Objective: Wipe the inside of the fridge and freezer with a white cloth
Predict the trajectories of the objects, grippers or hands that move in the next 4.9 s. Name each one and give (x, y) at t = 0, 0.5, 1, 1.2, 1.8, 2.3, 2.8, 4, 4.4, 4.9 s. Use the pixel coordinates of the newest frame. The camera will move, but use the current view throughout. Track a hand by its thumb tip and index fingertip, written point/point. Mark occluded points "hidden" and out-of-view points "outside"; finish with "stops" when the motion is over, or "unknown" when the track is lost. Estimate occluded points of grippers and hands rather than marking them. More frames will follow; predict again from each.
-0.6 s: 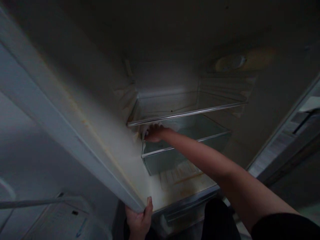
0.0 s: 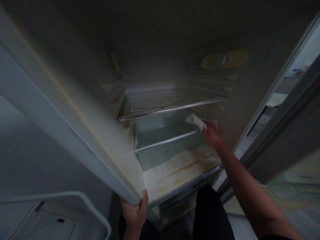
white cloth: (197, 122) (226, 125) (203, 126) (193, 134) (139, 163) (145, 174) (208, 152) (197, 134) (146, 125) (148, 127)
right hand: (201, 130)/(197, 124) (221, 134)/(223, 122) (203, 131)/(200, 124) (191, 140)/(190, 131) (134, 188)/(133, 157) (148, 189)/(140, 186) (207, 159)/(207, 152) (184, 146)/(179, 144) (135, 132)/(135, 128) unknown

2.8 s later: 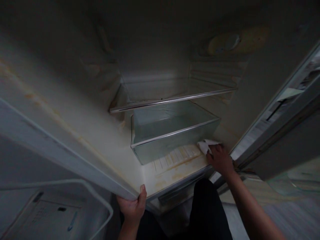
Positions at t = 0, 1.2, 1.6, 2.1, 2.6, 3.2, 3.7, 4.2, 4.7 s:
white cloth: (207, 147) (198, 129) (143, 118) (146, 120) (149, 123) (194, 117) (134, 119) hidden hidden
right hand: (207, 154)/(206, 147) (183, 142)/(179, 139) (132, 125)/(132, 121) unknown

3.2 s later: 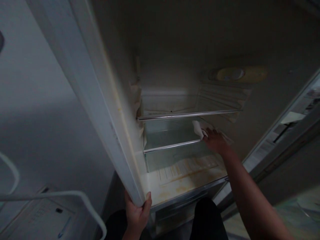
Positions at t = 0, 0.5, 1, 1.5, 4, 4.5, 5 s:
white cloth: (201, 131) (150, 127) hidden hidden (163, 141) (214, 137) (192, 164)
right hand: (203, 137)/(201, 130) (157, 113)/(139, 114) unknown

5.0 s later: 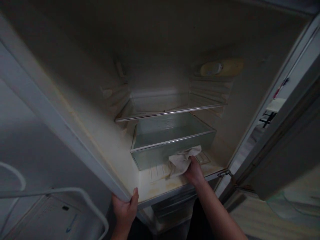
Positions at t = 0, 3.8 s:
white cloth: (183, 161) (179, 148)
left hand: (136, 188)/(123, 184) (128, 199)/(130, 199)
right hand: (187, 155)/(183, 154) (181, 149)/(175, 151)

